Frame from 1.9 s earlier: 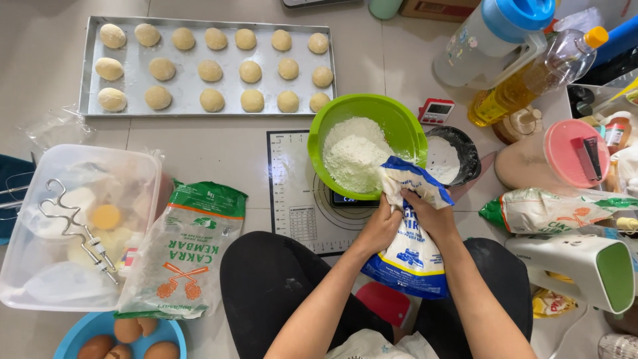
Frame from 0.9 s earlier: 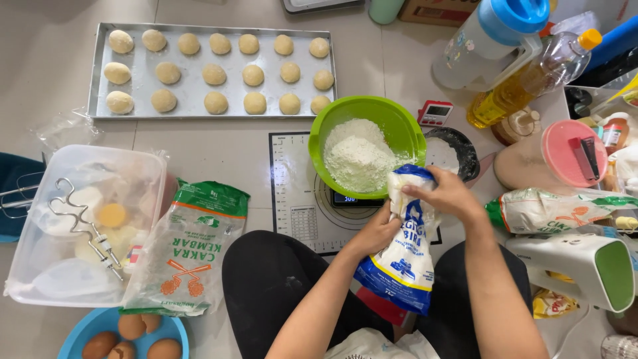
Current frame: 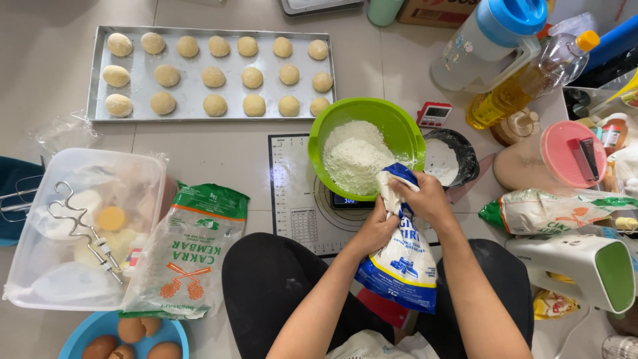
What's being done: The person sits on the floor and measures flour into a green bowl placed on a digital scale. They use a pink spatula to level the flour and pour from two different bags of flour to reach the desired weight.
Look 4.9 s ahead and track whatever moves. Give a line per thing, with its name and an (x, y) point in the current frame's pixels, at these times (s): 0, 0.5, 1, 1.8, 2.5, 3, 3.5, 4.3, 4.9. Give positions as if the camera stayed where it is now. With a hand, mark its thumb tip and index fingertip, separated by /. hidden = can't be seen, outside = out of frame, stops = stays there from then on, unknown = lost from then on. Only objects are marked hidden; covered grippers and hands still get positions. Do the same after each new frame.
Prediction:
blue and white flour bag: (401, 242) (408, 235) (409, 244) (403, 234) (402, 235) (403, 231) stops
left hand: (394, 227)/(398, 191) (398, 229)/(408, 205) (405, 235)/(403, 209) (388, 197)/(401, 194) (386, 200)/(397, 194) (381, 199)/(389, 190) (385, 200)/(393, 191) (381, 199)/(394, 193) (380, 197)/(389, 191)
right hand: (389, 185)/(396, 187) (431, 195)/(423, 195) (430, 214)/(424, 213) (392, 192)/(399, 198) (390, 192)/(396, 194) (391, 186)/(396, 190) (390, 189)/(395, 192) (395, 180)/(393, 189) (401, 176)/(401, 179)

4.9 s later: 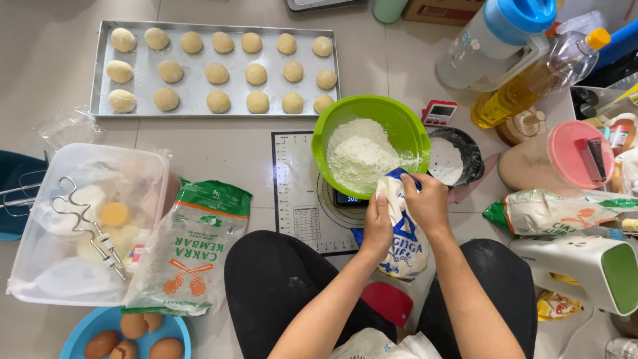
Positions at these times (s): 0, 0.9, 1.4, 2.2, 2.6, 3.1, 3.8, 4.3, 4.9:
blue and white flour bag: (403, 229) (401, 231) (401, 228) (402, 229) (401, 228) (409, 225) (421, 244) (428, 253) (442, 260)
left hand: (381, 196)/(390, 190) (385, 196)/(395, 190) (383, 197)/(392, 191) (385, 198)/(393, 190) (382, 197)/(389, 191) (394, 208)/(403, 210) (407, 231)/(398, 208) (392, 223)/(398, 227) (406, 239)/(412, 246)
right hand: (402, 175)/(402, 178) (398, 179)/(397, 182) (401, 178)/(400, 181) (404, 180)/(401, 184) (411, 179)/(406, 185) (426, 190)/(415, 194) (441, 239)/(443, 224) (472, 250)/(470, 222) (478, 251)/(480, 253)

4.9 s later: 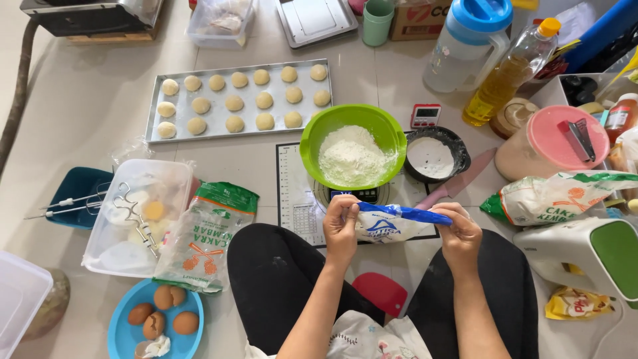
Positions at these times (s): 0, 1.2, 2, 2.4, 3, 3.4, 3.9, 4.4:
blue and white flour bag: (392, 221) (387, 223) (386, 222) (385, 221) (428, 224) (443, 222) (484, 210) (501, 210)
white and green hand mixer: (580, 254) (580, 254) (580, 254) (580, 254) (580, 254) (580, 254) (580, 254) (597, 252)
left hand: (356, 202)/(360, 208) (355, 212)/(358, 214) (354, 209)/(350, 192) (364, 217)/(357, 197) (409, 246)/(408, 221) (434, 251)/(424, 217) (458, 223)/(468, 207) (466, 216)/(481, 205)
right hand: (429, 215)/(428, 216) (403, 219)/(405, 219) (433, 219)/(429, 215) (401, 220)/(403, 216) (453, 204)/(447, 204) (514, 223)/(515, 218) (559, 263)/(577, 282) (554, 218)/(594, 260)

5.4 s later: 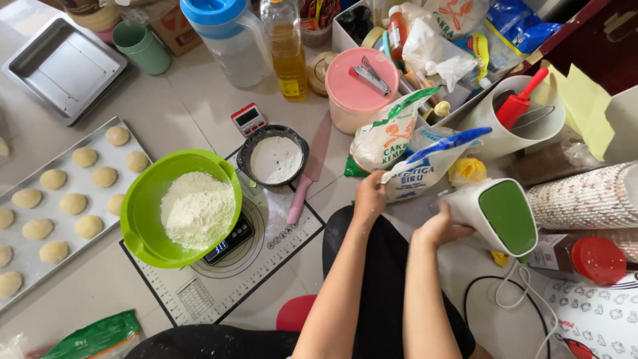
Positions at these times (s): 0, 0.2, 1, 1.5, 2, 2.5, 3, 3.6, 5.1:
left hand: (384, 184)/(392, 173) (388, 187)/(368, 164) (376, 191)/(359, 154) (332, 226)/(320, 198) (253, 272)/(251, 261) (250, 291)/(247, 282) (255, 287)/(253, 279) (310, 222)/(306, 208) (332, 116)/(327, 117)
right hand: (444, 197)/(478, 220) (396, 185)/(405, 191) (385, 180)/(407, 183) (318, 194)/(320, 186) (263, 256)/(242, 256) (271, 252)/(275, 247) (265, 257)/(265, 251) (344, 179)/(347, 170) (370, 125)/(391, 116)

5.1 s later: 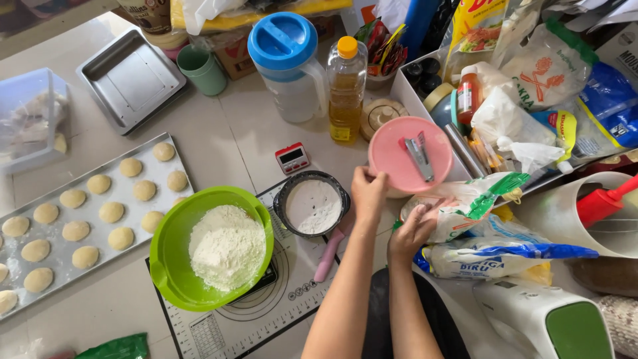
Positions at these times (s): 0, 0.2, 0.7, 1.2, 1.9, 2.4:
round container with pink lid: (410, 157) (397, 166) (384, 197) (343, 296) (277, 329) (305, 306)
metal stapler with pink tip: (418, 157) (418, 157) (387, 197) (375, 215) (359, 186) (359, 186)
pink kitchen knife: (334, 244) (334, 244) (334, 244) (334, 244) (333, 219) (339, 203)
left hand: (381, 176)/(375, 174) (367, 186)/(363, 183) (355, 228)/(350, 223) (301, 320)/(306, 296) (237, 358)/outside (271, 337)/(269, 337)
right hand: (424, 201)/(450, 194) (396, 198)/(428, 182) (385, 204)/(395, 203) (382, 219)/(390, 220) (322, 259)/(323, 251) (358, 258)/(354, 252)

